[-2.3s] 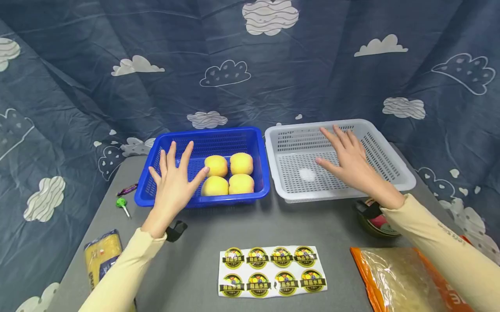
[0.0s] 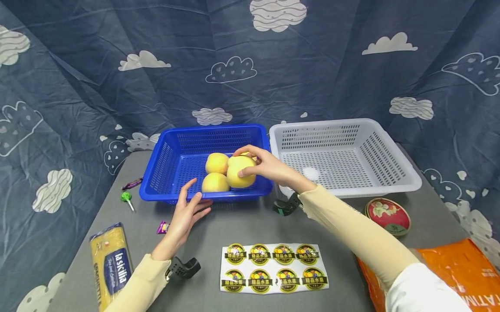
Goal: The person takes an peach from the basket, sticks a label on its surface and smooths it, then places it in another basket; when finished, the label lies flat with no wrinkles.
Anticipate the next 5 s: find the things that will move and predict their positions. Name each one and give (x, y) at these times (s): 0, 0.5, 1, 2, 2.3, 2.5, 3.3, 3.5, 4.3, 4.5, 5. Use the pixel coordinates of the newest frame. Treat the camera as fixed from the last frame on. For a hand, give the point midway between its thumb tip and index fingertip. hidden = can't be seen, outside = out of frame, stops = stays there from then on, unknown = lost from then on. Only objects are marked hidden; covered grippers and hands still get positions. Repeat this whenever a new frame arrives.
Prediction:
yellow peach: (241, 172) (264, 212) (267, 223) stops
round black and yellow label: (306, 253) (306, 253) (306, 253) (306, 253) (307, 253) (306, 257) (279, 227) (270, 218) stops
left hand: (206, 186) (206, 186) (206, 186) (273, 243) (293, 269) (291, 273) (287, 259) (275, 235) (273, 218) stops
right hand: (244, 165) (269, 205) (269, 218) (303, 231) (310, 246) (313, 249) (289, 217) (281, 211) (275, 217) stops

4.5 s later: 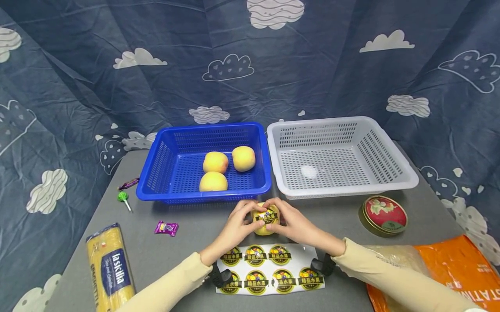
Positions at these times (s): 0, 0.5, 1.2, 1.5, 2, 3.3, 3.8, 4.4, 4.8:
yellow peach: (265, 219) (265, 220) (266, 221) (265, 220) (265, 221) (266, 223) (267, 223) (268, 223) (274, 223)
round black and yellow label: (266, 215) (268, 215) (266, 217) (265, 217) (265, 216) (266, 220) (267, 220) (269, 221) (275, 222)
left hand: (272, 215) (270, 213) (272, 213) (276, 218) (272, 215) (271, 211) (277, 218) (279, 219) (288, 221)
right hand: (271, 215) (272, 213) (276, 208) (276, 209) (276, 211) (280, 207) (279, 209) (304, 211) (342, 192)

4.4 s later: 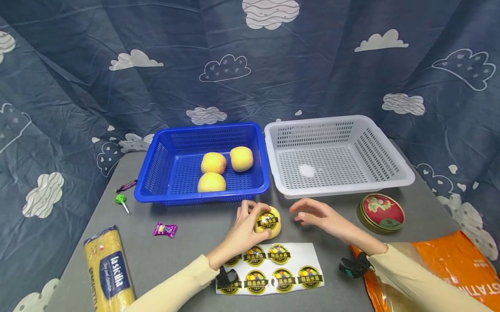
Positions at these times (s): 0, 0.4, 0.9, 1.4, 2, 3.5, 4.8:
yellow peach: (267, 223) (273, 223) (298, 173) (303, 170) (303, 178) stops
yellow peach: (212, 183) (212, 183) (212, 183) (212, 183) (212, 183) (212, 183) (218, 168)
round black and yellow label: (268, 221) (274, 222) (297, 171) (306, 164) (309, 179) (305, 177) (305, 177)
left hand: (278, 219) (287, 221) (311, 171) (318, 167) (317, 174) (202, 188) (201, 187)
right hand: (302, 210) (340, 191) (345, 186) (346, 186) (346, 187) (225, 163) (225, 159)

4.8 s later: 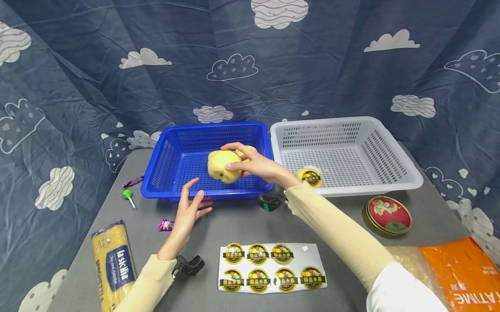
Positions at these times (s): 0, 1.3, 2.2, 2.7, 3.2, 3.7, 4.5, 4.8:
yellow peach: (225, 166) (269, 219) stops
round black and yellow label: (282, 253) (282, 253) (282, 253) (281, 255) (281, 259) (277, 227) (275, 213) (274, 213)
left hand: (207, 185) (208, 186) (256, 231) (271, 266) (271, 267) (271, 260) (278, 215) (278, 215)
right hand: (232, 158) (274, 211) (294, 228) (290, 252) (293, 255) (288, 217) (281, 214) (278, 211)

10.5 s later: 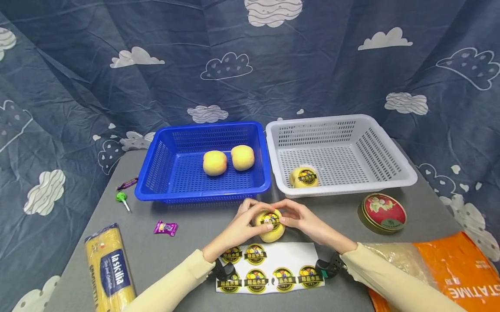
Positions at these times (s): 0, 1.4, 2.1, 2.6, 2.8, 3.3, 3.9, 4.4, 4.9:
yellow peach: (270, 225) (300, 148) (298, 154) (295, 160) (291, 160) stops
round black and yellow label: (270, 221) (300, 142) (301, 148) (299, 153) (294, 153) stops
left hand: (280, 216) (312, 142) (309, 151) (304, 149) (306, 144) (276, 137) (227, 190) (213, 189) (211, 185)
right hand: (283, 212) (354, 187) (354, 187) (354, 187) (354, 187) (348, 188) (296, 156) (246, 137) (236, 148)

